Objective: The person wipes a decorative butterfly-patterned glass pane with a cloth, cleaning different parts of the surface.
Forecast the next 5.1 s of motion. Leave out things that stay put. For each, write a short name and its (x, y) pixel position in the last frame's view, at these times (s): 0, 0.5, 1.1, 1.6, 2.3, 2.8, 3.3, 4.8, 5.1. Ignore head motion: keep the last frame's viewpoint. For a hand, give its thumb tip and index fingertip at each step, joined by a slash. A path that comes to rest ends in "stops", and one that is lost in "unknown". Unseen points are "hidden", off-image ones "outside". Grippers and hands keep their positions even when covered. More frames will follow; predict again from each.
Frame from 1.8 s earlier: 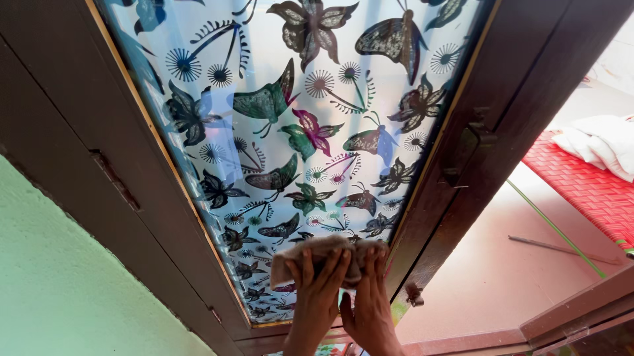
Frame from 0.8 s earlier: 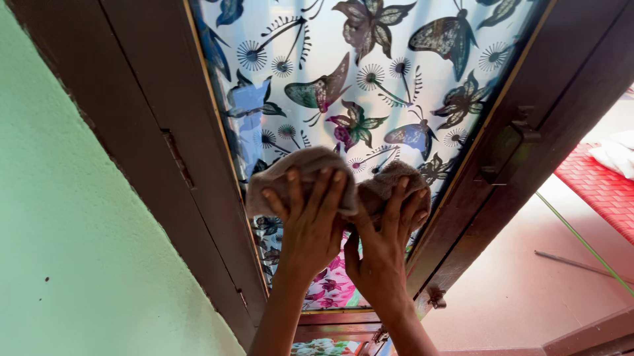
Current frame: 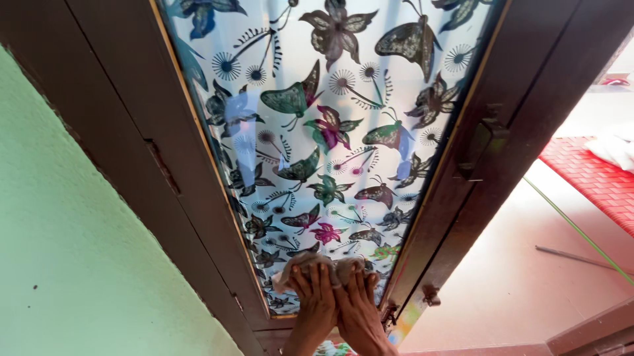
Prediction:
brown cleaning cloth: (324, 271) (390, 191) (359, 152) (331, 231) (341, 190) (365, 110) (333, 131) (346, 17) (332, 17)
left hand: (337, 295)/(322, 266) (410, 226)/(423, 188) (366, 187)/(358, 133) (344, 256)/(324, 218) (360, 222)/(368, 183) (380, 148)/(370, 97) (345, 158)/(319, 116) (374, 67)/outside (350, 53)/outside
right hand: (340, 308)/(337, 274) (414, 243)/(434, 228) (383, 187)/(385, 164) (353, 263)/(350, 240) (367, 236)/(379, 201) (384, 161)/(399, 114) (353, 171)/(353, 134) (369, 80)/(394, 12) (342, 62)/outside

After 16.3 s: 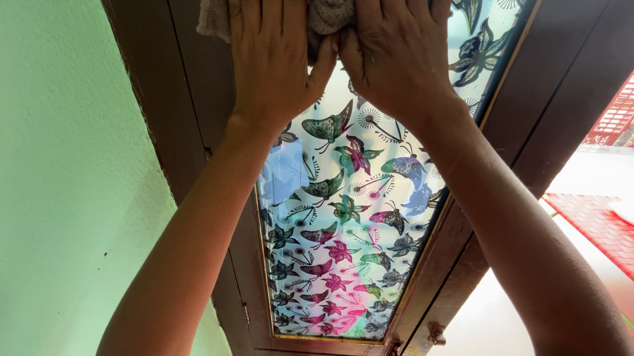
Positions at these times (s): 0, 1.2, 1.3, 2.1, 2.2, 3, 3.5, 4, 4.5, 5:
brown cleaning cloth: (325, 15) (320, 61) (321, 64) (321, 68) (330, 66) (394, 65) (407, 92) (359, 167) (334, 232) (316, 191)
left hand: (325, 40)/outside (325, 89)/(288, 32) (325, 95)/(288, 38) (328, 106)/(291, 49) (334, 100)/(301, 35) (391, 99)/(381, 23) (398, 129)/(395, 63) (352, 207)/(354, 159) (325, 265)/(337, 235) (317, 232)/(318, 185)
right hand: (362, 35)/outside (340, 87)/(336, 22) (342, 92)/(337, 28) (346, 105)/(337, 46) (352, 99)/(347, 35) (407, 101)/(430, 32) (412, 136)/(445, 73) (359, 209)/(388, 170) (334, 271)/(357, 239) (315, 235)/(339, 198)

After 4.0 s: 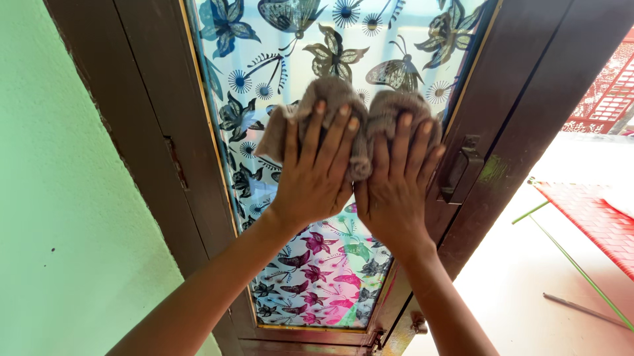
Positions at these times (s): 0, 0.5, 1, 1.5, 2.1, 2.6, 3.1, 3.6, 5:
brown cleaning cloth: (355, 129) (340, 202) (318, 163) (303, 191) (305, 230) (373, 160) (365, 240) (346, 277) (296, 313)
left hand: (351, 166)/(349, 118) (334, 234)/(342, 203) (323, 202)/(319, 155) (302, 223)/(290, 181) (310, 256)/(297, 219) (379, 199)/(363, 143) (365, 266)/(366, 232) (346, 299)/(349, 271) (293, 340)/(288, 309)
right hand: (360, 170)/(383, 129) (343, 240)/(363, 208) (321, 206)/(341, 168) (308, 231)/(320, 195) (315, 263)/(321, 236) (381, 203)/(403, 168) (366, 274)/(394, 243) (347, 304)/(370, 278) (315, 349)/(308, 316)

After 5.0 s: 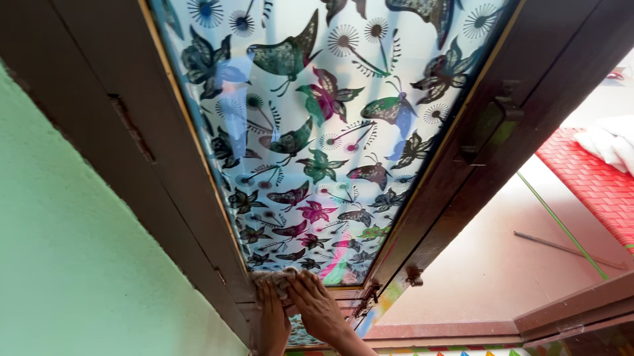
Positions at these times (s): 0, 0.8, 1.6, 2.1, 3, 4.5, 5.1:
brown cleaning cloth: (279, 282) (322, 279) (439, 291) outside outside outside outside
wooden window shutter with butterfly-patterned glass: (323, 109) (323, 109) (341, 182) outside outside outside outside
left hand: (284, 306)/(271, 280) (314, 313)/(310, 284) (491, 204)/(468, 188) outside unknown
right hand: (304, 308)/(290, 282) (326, 322)/(326, 283) (424, 290)/(431, 262) outside outside outside outside

